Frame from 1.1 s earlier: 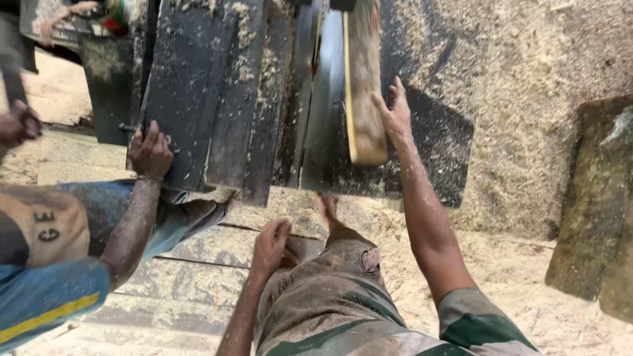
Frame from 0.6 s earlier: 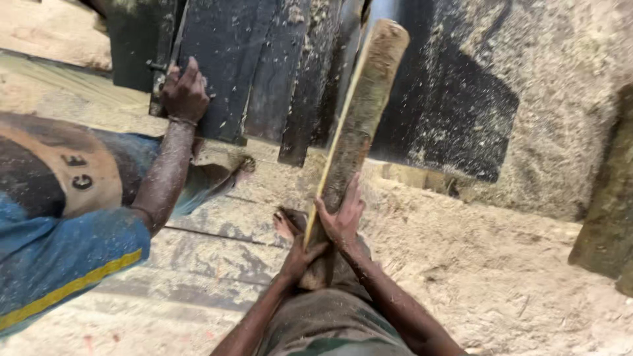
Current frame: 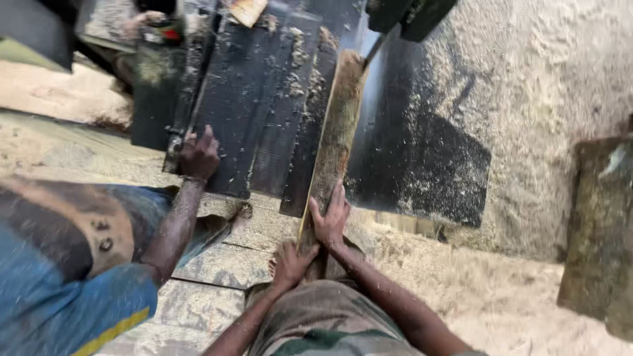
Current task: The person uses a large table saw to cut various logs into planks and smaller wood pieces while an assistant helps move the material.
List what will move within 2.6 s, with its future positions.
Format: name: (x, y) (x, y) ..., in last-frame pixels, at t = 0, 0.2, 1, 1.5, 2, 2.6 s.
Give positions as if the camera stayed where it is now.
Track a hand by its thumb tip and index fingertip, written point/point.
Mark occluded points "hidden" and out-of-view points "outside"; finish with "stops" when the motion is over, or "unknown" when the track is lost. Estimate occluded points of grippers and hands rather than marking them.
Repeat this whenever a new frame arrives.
bark-covered wooden slab: (332, 158) (331, 102) (330, 62) (342, 30) (349, 17) hidden
left hand: (316, 245)/(293, 232) (334, 220)/(299, 178) (306, 174)/(302, 146) (310, 114)/(314, 98) (334, 99)/(321, 86) outside
right hand: (310, 193)/(341, 173) (307, 160)/(345, 145) (318, 141)/(335, 129) (329, 100)/(345, 91) (394, 159)/(415, 136) (492, 232)/(495, 236)

